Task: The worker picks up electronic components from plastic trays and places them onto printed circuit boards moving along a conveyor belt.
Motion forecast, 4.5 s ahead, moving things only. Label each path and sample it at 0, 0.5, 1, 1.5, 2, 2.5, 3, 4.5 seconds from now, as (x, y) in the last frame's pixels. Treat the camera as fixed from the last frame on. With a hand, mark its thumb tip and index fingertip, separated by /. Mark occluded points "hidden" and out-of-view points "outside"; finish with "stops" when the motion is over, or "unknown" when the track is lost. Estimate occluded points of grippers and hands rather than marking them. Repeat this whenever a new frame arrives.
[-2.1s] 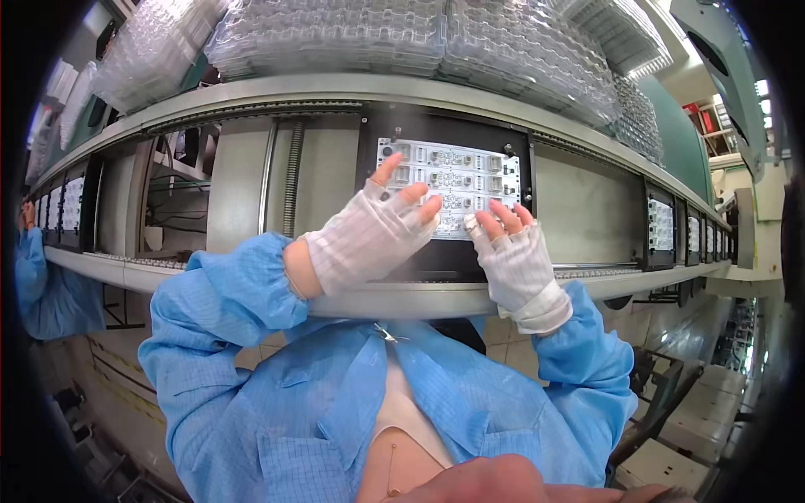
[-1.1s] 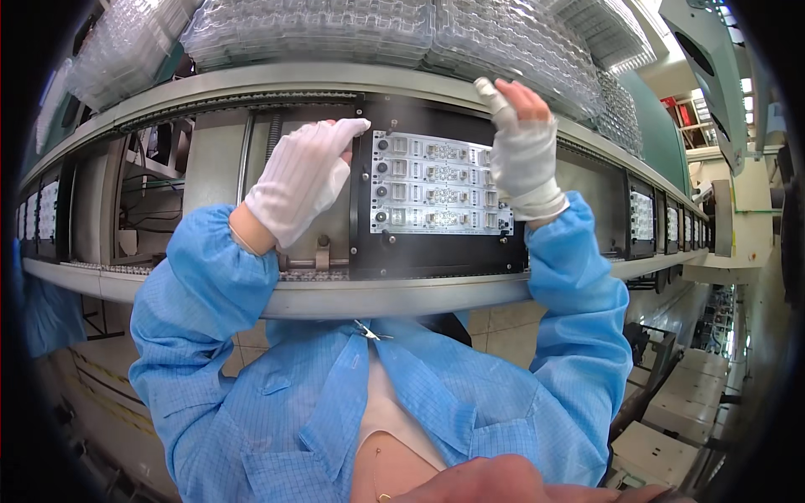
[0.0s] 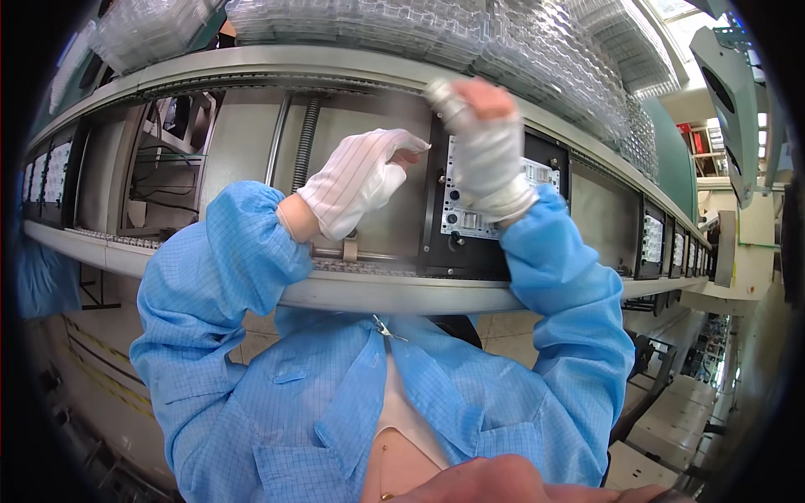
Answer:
black carrier with white circuit boards: (493, 201) (497, 195) (511, 194) (504, 192) (501, 192) (614, 222) stops
black carrier with white circuit boards: (57, 174) (57, 174) (57, 174) (57, 174) (57, 174) (57, 174) (55, 200) (348, 187)
left hand: (403, 164)/(419, 147) (399, 167)/(420, 151) (447, 189)/(445, 169) (443, 176)/(448, 169) (419, 164)/(442, 154) (109, 210)/(102, 197) (86, 225)/(83, 227) (430, 303)/(462, 273)
right hand: (463, 126)/(423, 86) (481, 81)/(453, 38) (564, 126)/(568, 80) (569, 205)/(587, 178) (573, 202)/(582, 176) (389, 311)/(368, 283) (513, 263)/(515, 250) (544, 12)/outside

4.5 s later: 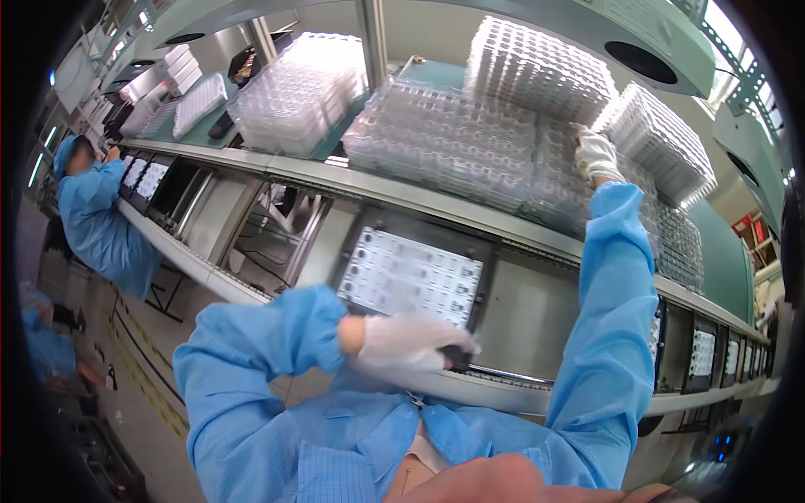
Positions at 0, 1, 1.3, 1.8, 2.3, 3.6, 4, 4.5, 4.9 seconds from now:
black carrier with white circuit boards: (410, 279) (437, 278) stops
left hand: (447, 367)/(475, 352) (394, 221)/(417, 210) (394, 241)/(415, 230) (392, 236)/(416, 230) (407, 240)/(427, 232) (401, 247)/(418, 238) (397, 101)/(408, 94) (373, 101)/(395, 87) (383, 233)/(409, 223)
right hand: (583, 144)/(574, 123) (518, 268)/(522, 241) (512, 267)/(517, 242) (515, 272)/(515, 245) (509, 274)/(512, 244) (483, 274)/(462, 246) (516, 281)/(499, 246) (646, 205)/(648, 178) (639, 195)/(637, 172)

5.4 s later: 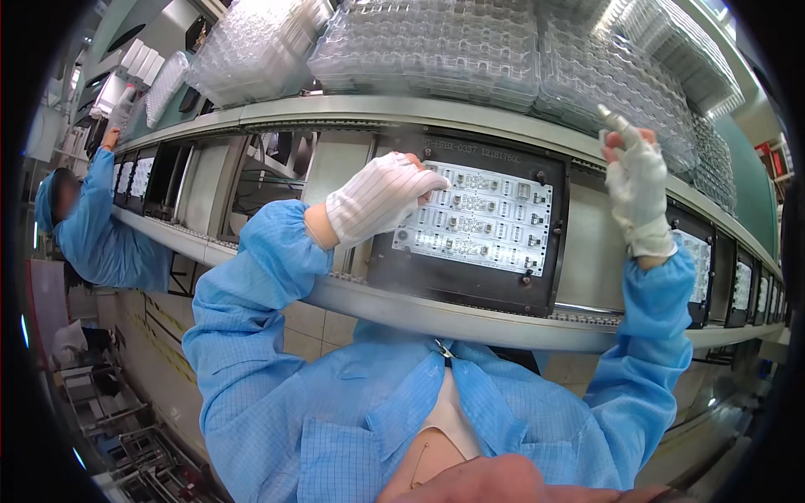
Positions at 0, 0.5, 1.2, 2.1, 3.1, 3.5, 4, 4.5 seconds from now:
small metal connector: (602, 138) (571, 175) (527, 208) hidden hidden hidden hidden hidden
small metal connector: hidden hidden hidden hidden hidden (659, 130) (590, 183) (582, 216)
left hand: (425, 198)/(439, 187) (432, 197)/(453, 183) (436, 198)/(453, 186) (371, 56)/(389, 37) (393, 110)/(429, 82) (458, 223)/(486, 206) (458, 217)/(483, 203) (472, 224)/(501, 212)
right hand: (615, 152)/(607, 109) (581, 186)/(578, 148) (541, 221)/(520, 176) (545, 233)/(524, 203) (674, 127)/(665, 97) (672, 137)/(672, 98) (598, 194)/(600, 151) (590, 231)/(590, 181)

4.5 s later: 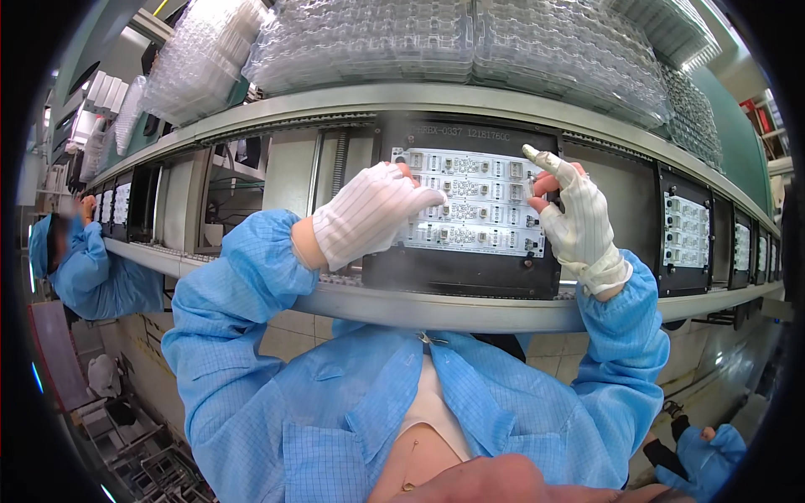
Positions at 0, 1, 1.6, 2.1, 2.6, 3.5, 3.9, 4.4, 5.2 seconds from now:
small metal connector: hidden hidden hidden hidden hidden (540, 139) (530, 142) (531, 142) (521, 220)
left hand: (411, 213)/(438, 196) (406, 209)/(421, 201) (323, 21)/(336, 8) outside (431, 245)/(450, 231) (379, 243)/(394, 228) (376, 238)/(394, 225) (384, 235)/(409, 220) (371, 244)/(393, 230)
right hand: (543, 204)/(533, 151) (514, 215)/(490, 187) (544, 242)/(513, 202) (650, 80)/(644, 49) (678, 77)/(674, 54) (535, 145)/(550, 124) (529, 148)/(539, 130) (528, 149)/(538, 129) (530, 228)/(541, 174)

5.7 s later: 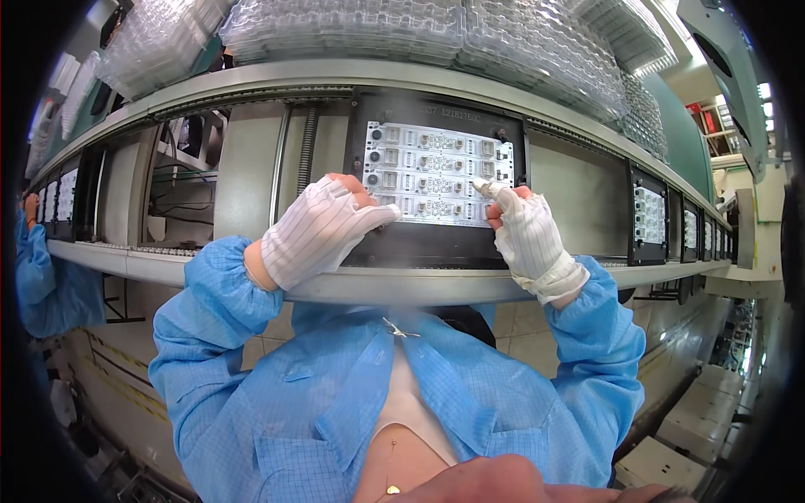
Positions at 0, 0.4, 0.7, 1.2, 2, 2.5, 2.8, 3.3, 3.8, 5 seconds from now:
black carrier with white circuit boards: (439, 175) (439, 175) (439, 175) (439, 175) (439, 175) (439, 175) (439, 175) (439, 175) (439, 175) (471, 178)
left hand: (360, 229)/(386, 210) (356, 232)/(388, 212) (356, 233)/(388, 215) (347, 235)/(381, 217) (415, 159)/(433, 141) (422, 179)/(438, 164) (420, 196)/(439, 186) (420, 221)/(440, 210) (401, 178)/(430, 165) (382, 158)/(404, 136)
right hand: (500, 222)/(478, 184) (506, 223)/(470, 188) (508, 223)/(473, 191) (506, 223)/(477, 187) (506, 171)/(488, 141) (502, 188)/(485, 163) (509, 196)/(490, 168) (513, 228)/(496, 197) (541, 147)/(526, 113) (518, 157)/(491, 126)

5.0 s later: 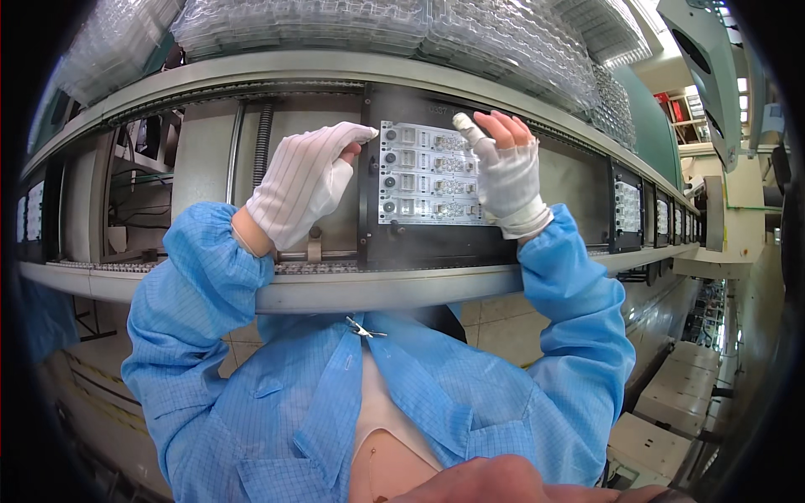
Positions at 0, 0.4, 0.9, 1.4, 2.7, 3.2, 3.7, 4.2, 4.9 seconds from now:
black carrier with white circuit boards: (443, 176) (470, 190) (473, 181) (483, 185) (502, 185) (498, 183) (490, 182) (544, 187) (544, 187)
left hand: (343, 158)/(366, 133) (368, 189)/(396, 163) (365, 182)/(389, 161) (362, 179)/(391, 158) (417, 170)/(436, 149) (401, 171)/(421, 142) (403, 174)/(421, 147) (425, 204)/(454, 172) (68, 237)/(67, 241)
right hand: (487, 150)/(460, 119) (433, 149)/(395, 117) (450, 90)/(412, 52) (445, 74)/(407, 40) (497, 225)/(474, 186) (560, 188)/(578, 156) (564, 189)/(571, 160) (436, 260)/(435, 249) (539, 228)/(541, 224)

